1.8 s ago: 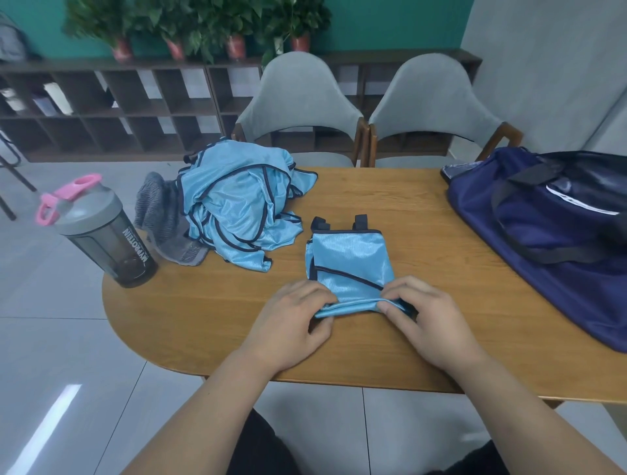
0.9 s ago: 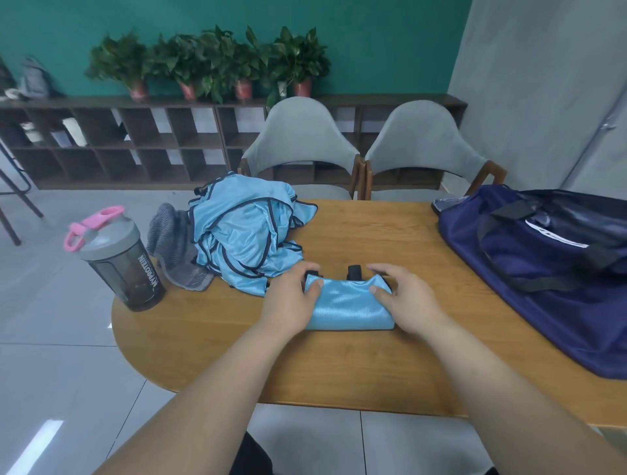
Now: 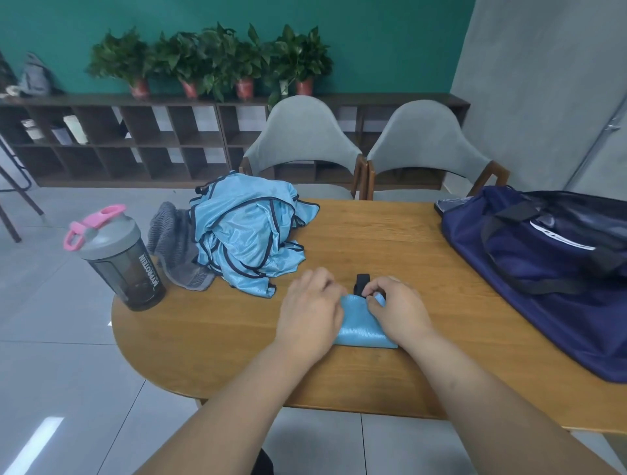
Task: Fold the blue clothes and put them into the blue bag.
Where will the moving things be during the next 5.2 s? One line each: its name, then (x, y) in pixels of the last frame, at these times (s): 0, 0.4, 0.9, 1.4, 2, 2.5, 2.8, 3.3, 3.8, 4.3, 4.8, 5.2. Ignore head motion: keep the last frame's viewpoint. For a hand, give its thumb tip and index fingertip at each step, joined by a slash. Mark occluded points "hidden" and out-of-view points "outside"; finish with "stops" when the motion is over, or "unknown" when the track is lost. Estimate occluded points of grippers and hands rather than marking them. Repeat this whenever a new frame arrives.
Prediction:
light blue sports vest: (357, 321) (356, 320) (350, 314) (347, 313) (360, 314) (387, 308) (438, 292) (538, 265) (586, 317) outside (546, 281) (554, 286)
navy blue duffel bag: (553, 266) (553, 266) (553, 266) (553, 266) (553, 266) (553, 266) (553, 266) (553, 266) (564, 300) (547, 345) (562, 345) (554, 348)
left hand: (333, 302)/(341, 293) (345, 311)/(340, 283) (341, 303)/(331, 269) (331, 303)/(314, 265) (331, 289)/(324, 301) (389, 289)/(380, 290) (438, 268)/(428, 267) (521, 231)/(508, 233) (534, 239)/(575, 229) (552, 286)/(549, 284) (557, 243)/(559, 240) (542, 217)/(559, 200)
right hand: (370, 298)/(363, 296) (376, 294)/(379, 283) (359, 303)/(375, 274) (355, 296)/(352, 286) (381, 298)/(383, 306) (401, 299)/(403, 306) (467, 278)/(477, 264) (573, 251)/(595, 212) (579, 273)/(596, 279) outside (573, 277)/(569, 279) (594, 293)/(605, 284)

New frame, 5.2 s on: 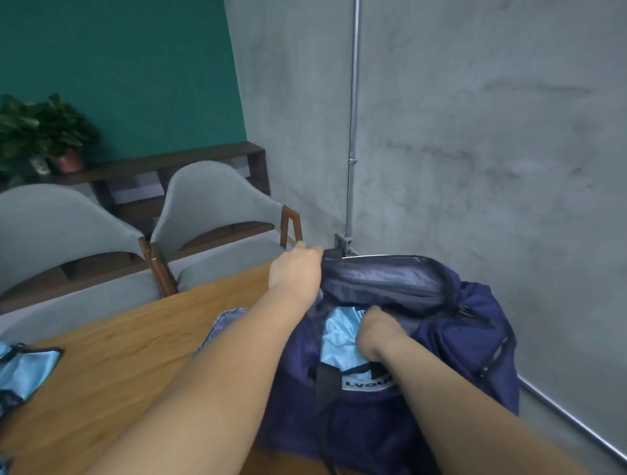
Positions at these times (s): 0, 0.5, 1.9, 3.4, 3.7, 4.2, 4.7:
light blue sports vest: (345, 339) (354, 310) (335, 330) (329, 327) (322, 327) (332, 324) (332, 324)
navy blue duffel bag: (387, 362) (379, 351) (378, 367) (375, 366) (378, 363) (376, 361) (385, 351)
left hand: (304, 282)/(312, 259) (304, 224)/(322, 214) (313, 391)/(326, 391) (319, 356)/(338, 347) (313, 373)/(333, 351) (311, 357)/(326, 352) (299, 375)/(311, 337)
right hand: (372, 336)/(379, 317) (379, 310)/(384, 298) (353, 376)/(340, 338) (340, 358)/(329, 330) (332, 347)/(321, 322) (363, 372)/(369, 326) (351, 349)/(354, 326)

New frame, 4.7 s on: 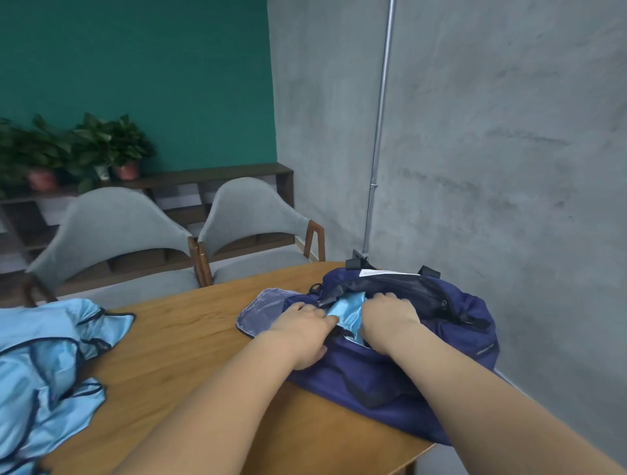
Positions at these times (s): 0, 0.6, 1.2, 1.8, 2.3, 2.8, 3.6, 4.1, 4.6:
light blue sports vest: (44, 357) (44, 357) (44, 357) (57, 353) (88, 350) (209, 304) (227, 405) (192, 356) (192, 361)
navy blue duffel bag: (392, 353) (294, 374) stops
left hand: (324, 342)/(334, 316) (180, 402)/(194, 358) outside (0, 438)/outside (31, 432)/outside (88, 285)/(101, 294) (117, 400)/(121, 385) (142, 462)/(156, 403) (167, 466)/(178, 436)
right hand: (365, 327)/(368, 311) (211, 375)/(218, 346) (59, 433)/(59, 382) (21, 411)/outside (105, 364)/(74, 363) (198, 221)/(203, 226) (223, 328)/(205, 331) (177, 394)/(176, 377) (205, 385)/(181, 397)

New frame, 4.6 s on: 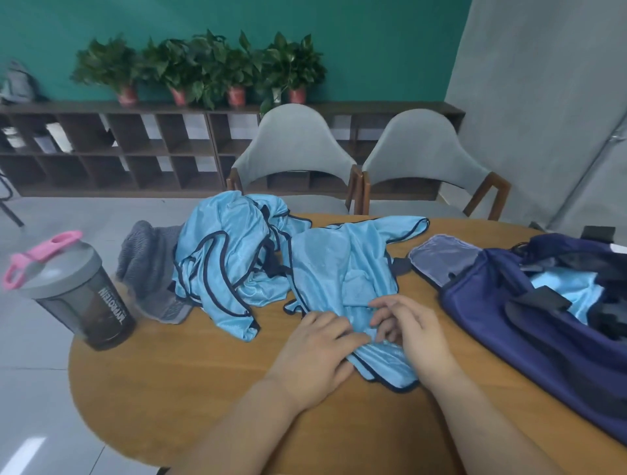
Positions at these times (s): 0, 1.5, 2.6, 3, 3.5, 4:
light blue sports vest: (345, 279) (336, 287) (343, 285) (348, 285) (353, 287) (359, 268)
left hand: (357, 359)/(367, 339) (265, 288)/(278, 292) (258, 294)/(261, 281) (279, 290)/(270, 281) (266, 286)/(274, 288) (292, 236)/(289, 230)
right hand: (394, 304)/(373, 306) (403, 309)/(399, 290) (447, 315)/(449, 301) (433, 316)/(435, 288) (445, 298)/(433, 293) (462, 233)/(458, 233)

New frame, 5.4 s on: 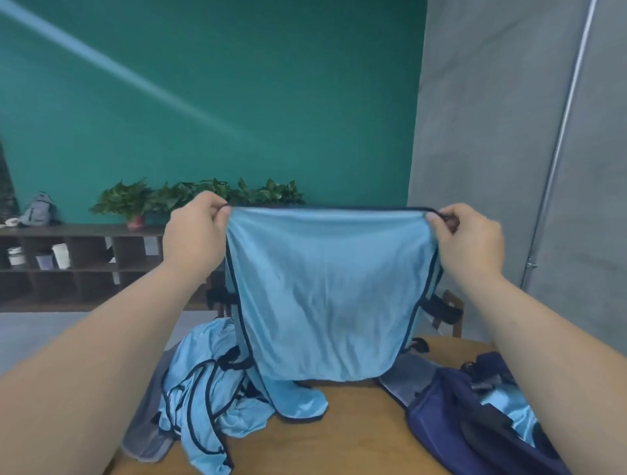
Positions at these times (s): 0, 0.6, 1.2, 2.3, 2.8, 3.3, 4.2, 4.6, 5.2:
light blue sports vest: (328, 294) (322, 302) (340, 255) (343, 349) (341, 243) (326, 402) (326, 395) (333, 400) (337, 419)
left hand: (225, 204)/(224, 208) (210, 197)/(213, 195) (203, 140)/(205, 135) (245, 235)/(252, 236) (234, 218)/(238, 214) (234, 447)/(236, 450) (229, 445)/(233, 442) (232, 441)/(235, 433) (245, 373)/(240, 369)
right hand: (434, 211)/(438, 218) (429, 201)/(431, 207) (488, 132)/(482, 127) (432, 228)/(421, 228) (462, 215)/(459, 209) (415, 451)/(413, 446) (436, 442)/(431, 435) (463, 439)/(461, 431) (436, 377)/(437, 366)

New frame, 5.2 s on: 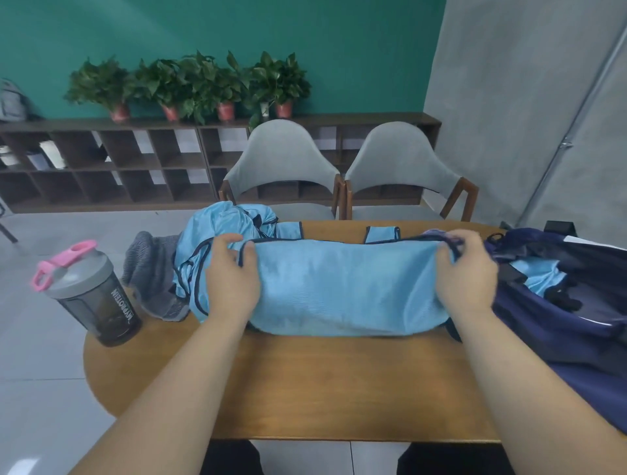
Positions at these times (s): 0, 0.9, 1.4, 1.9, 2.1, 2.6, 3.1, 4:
light blue sports vest: (343, 284) (343, 328) (345, 352) (347, 338) (345, 350) (345, 351) (342, 344) (339, 343)
left hand: (249, 245)/(244, 241) (255, 290)/(265, 280) (260, 331)/(257, 314) (262, 288)/(260, 275) (263, 313)/(263, 299) (255, 294)/(255, 273) (304, 304)/(295, 272) (303, 334)/(291, 304)
right hand: (447, 246)/(450, 237) (427, 281)/(416, 279) (427, 324)/(424, 314) (421, 284)/(414, 274) (421, 305)/(416, 293) (430, 294)/(422, 280) (379, 308)/(385, 283) (368, 332)/(378, 305)

